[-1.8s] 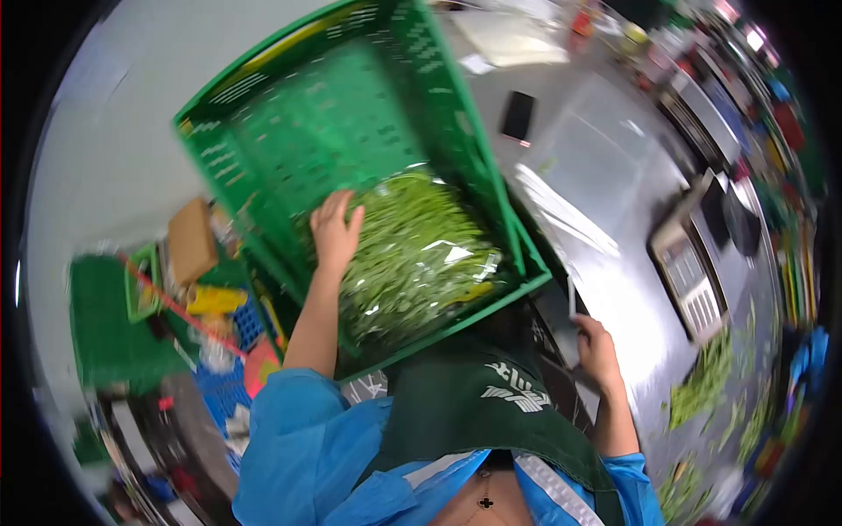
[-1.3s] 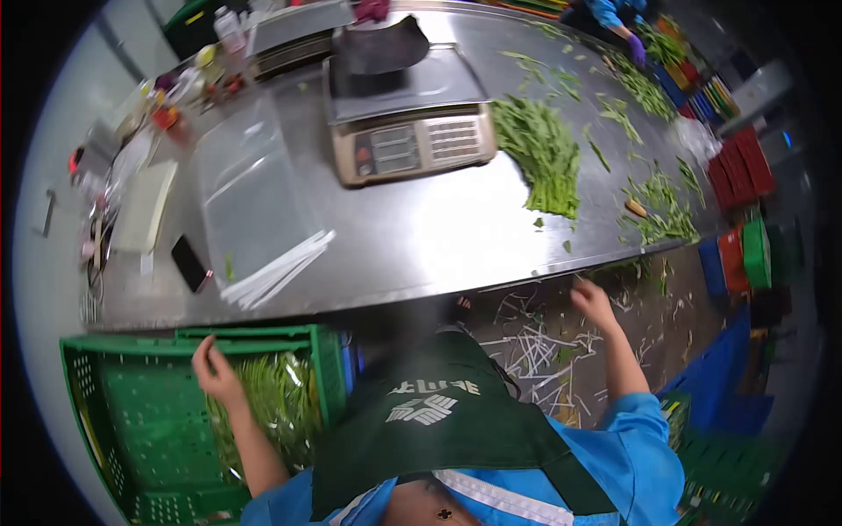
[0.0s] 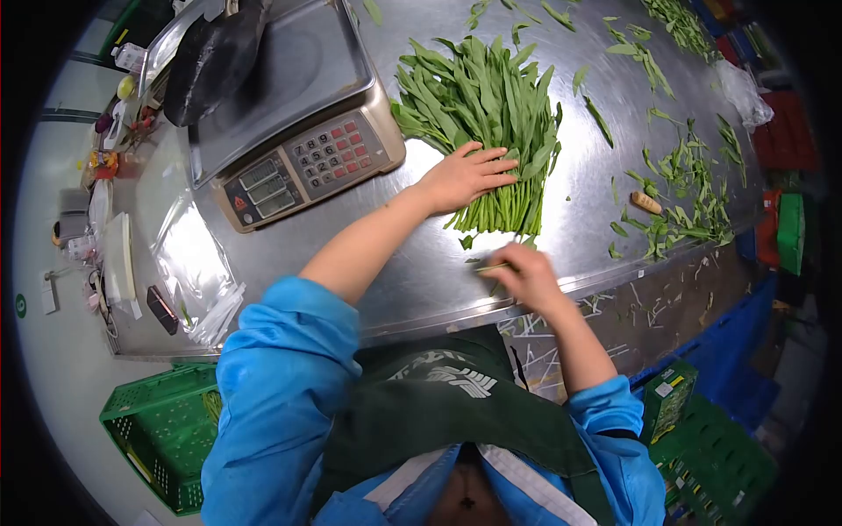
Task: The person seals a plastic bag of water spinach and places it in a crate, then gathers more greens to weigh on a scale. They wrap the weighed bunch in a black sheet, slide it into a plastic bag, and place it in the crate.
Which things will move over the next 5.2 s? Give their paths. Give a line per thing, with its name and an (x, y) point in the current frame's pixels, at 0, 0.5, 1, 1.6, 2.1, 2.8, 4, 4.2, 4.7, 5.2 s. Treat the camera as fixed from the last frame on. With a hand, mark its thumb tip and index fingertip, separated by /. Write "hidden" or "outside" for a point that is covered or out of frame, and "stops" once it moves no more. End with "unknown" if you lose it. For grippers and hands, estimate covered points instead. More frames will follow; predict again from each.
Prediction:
bunch of water spinach: (487, 129) (487, 129) (487, 129) (487, 129) (487, 129) (444, 225) (754, 140) (754, 159) (262, 96) (278, 96)
black wrapping sheet: (210, 63) (210, 63) (210, 63) (210, 63) (210, 63) (210, 63) (225, 57) (258, 51) (277, 53) (307, 82)
left hand: (489, 188)/(511, 180) (471, 242)/(468, 237) (468, 309)/(477, 308) (458, 203)/(484, 189) (425, 206)/(427, 180) (453, 285)/(467, 279) (168, 84)/(183, 66) (213, 91)/(223, 83) (264, 152)/(274, 138) (239, 177)/(243, 165)
right hand: (489, 271)/(497, 262) (544, 234)/(545, 235) (483, 185)/(495, 149) (475, 222)/(477, 215) (641, 242)/(650, 222) (462, 299)/(457, 282) (753, 172)/(745, 165) (734, 158)/(731, 154) (350, 79)/(312, 57) (301, 55)/(301, 4)

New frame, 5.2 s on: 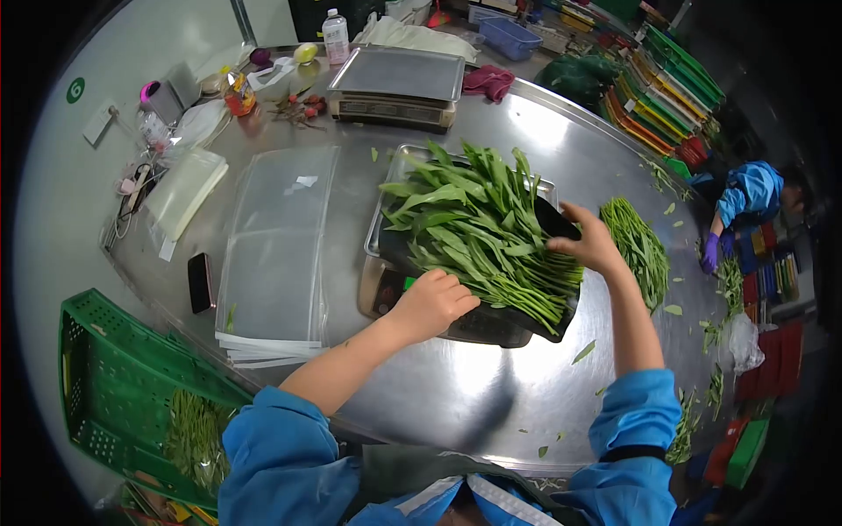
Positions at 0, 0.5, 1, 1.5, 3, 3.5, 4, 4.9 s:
bunch of water spinach: (638, 250) (638, 250) (638, 250) (640, 247) (594, 350) (583, 350) (594, 361) (594, 361)
black wrapping sheet: (507, 250) (499, 243) (536, 215) stops
left hand: (459, 305)/(471, 302) (475, 323)/(488, 315) (484, 383)/(491, 378) (478, 386)/(486, 379) (485, 382)/(490, 379) (528, 368)/(524, 350) (564, 418)/(572, 414) (554, 405)/(564, 396)
right hand: (546, 252)/(559, 205) (531, 249)/(538, 217) (619, 235)/(649, 217) (620, 225)/(626, 205) (582, 400)/(569, 387) (574, 391)/(571, 389) (583, 430)/(569, 421) (575, 406)/(587, 397)

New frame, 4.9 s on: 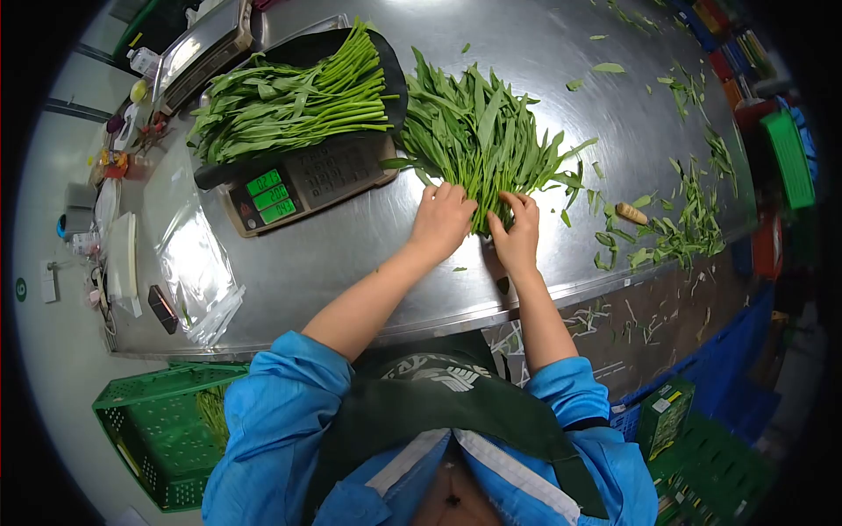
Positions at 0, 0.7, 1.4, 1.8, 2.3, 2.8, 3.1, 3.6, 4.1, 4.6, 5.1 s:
bunch of water spinach: (476, 142) (476, 142) (476, 142) (475, 140) (453, 130) (454, 126) (449, 129) (455, 145) (455, 145) (455, 145) (457, 133)
small handful of water spinach: hidden hidden hidden (520, 167) (534, 157) (536, 157) (546, 148) (260, 129) hidden hidden hidden
left hand: (468, 223)/(471, 207) (447, 218)/(447, 217) (541, 269)/(544, 248) (473, 206)/(485, 191) (484, 212)/(495, 206) (499, 216)/(503, 208) (492, 215)/(498, 211) (435, 262)/(446, 254) (279, 307)/(281, 301) (312, 274)/(316, 268) (454, 232)/(462, 229)
right hand: (497, 214)/(506, 195) (512, 221)/(521, 208) (511, 222)/(532, 212) (498, 208)/(501, 202) (522, 206)/(526, 199) (518, 201)/(523, 202) (549, 185)/(543, 187) (328, 93)/(311, 82) (445, 152)/(452, 128) (474, 189)/(496, 190) (485, 189)/(494, 198)

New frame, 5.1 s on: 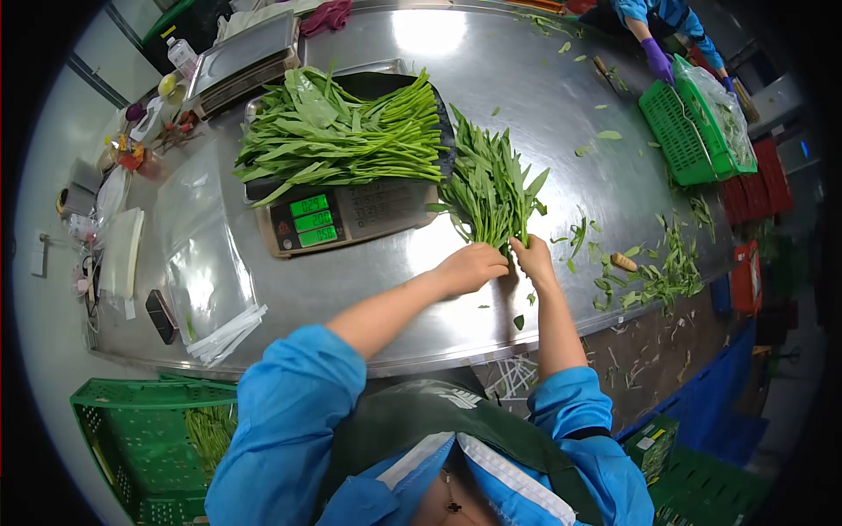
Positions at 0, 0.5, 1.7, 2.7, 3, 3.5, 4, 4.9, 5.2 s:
bunch of water spinach: (342, 134) (342, 134) (342, 134) (402, 220) (422, 234) (414, 339) (404, 356) stops
black wrapping sheet: (375, 85) (375, 85) (375, 85) (463, 177) (388, 213) (369, 340) (366, 351) stops
small green leaf scrap: (191, 329) (191, 329) (191, 329) (191, 329) (191, 329) (191, 329) (191, 329) (177, 311) hidden
left hand: (491, 270)/(498, 267) (493, 271)/(505, 269) (309, 312)/(312, 303) (346, 188)/(363, 190) (394, 240)/(384, 214) (257, 333)/(259, 326) (199, 304)/(198, 301) (184, 318)/(182, 314) (255, 423)/(267, 421)
right hand: (510, 237)/(516, 245) (512, 244)/(514, 248) (395, 111)/(399, 86) (458, 201)/(456, 198) (420, 254)/(426, 202) (392, 391)/(399, 325) (360, 397)/(380, 350) unknown

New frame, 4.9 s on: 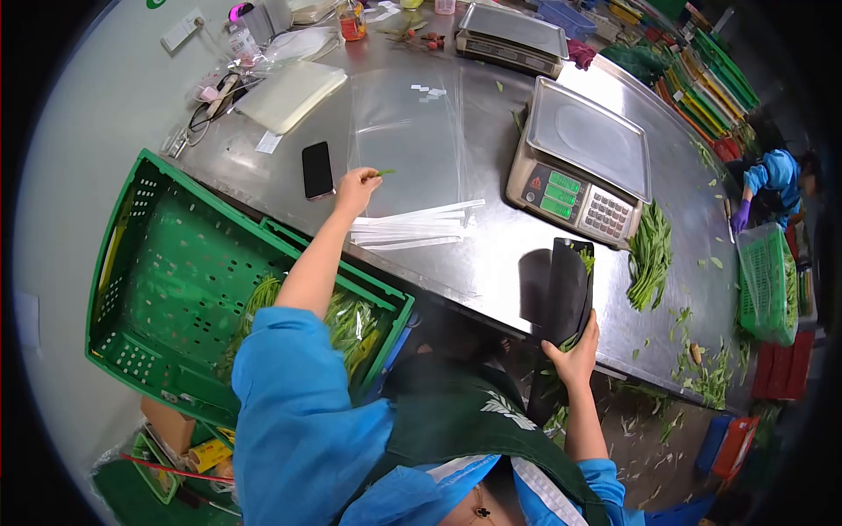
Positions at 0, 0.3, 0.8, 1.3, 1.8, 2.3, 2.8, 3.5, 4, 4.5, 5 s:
bunch of water spinach: (572, 338) (571, 339) (569, 338) (506, 307) (492, 305) (476, 291) (585, 198) (576, 197) (562, 194) (518, 211) (498, 301)
black wrapping sheet: (565, 309) (565, 309) (563, 309) (487, 282) (450, 279) (434, 288) (528, 197) (660, 16) (592, 138) stops
clear plastic bag: (408, 155) (408, 155) (422, 149) (479, 209) (457, 206) (474, 270) (611, 264) (625, 197) (608, 191) (552, 217) (505, 343)
left hand: (382, 184)/(379, 180) (416, 327)/(430, 332) (433, 176)/(429, 175) (511, 274)/(517, 272) (468, 302)/(462, 275) (429, 340)/(423, 358) (488, 110)/(511, 191) (562, 48)/(578, 70) (510, 112)/(548, 170) (208, 132)/(320, 84) (460, 420)/(471, 427)

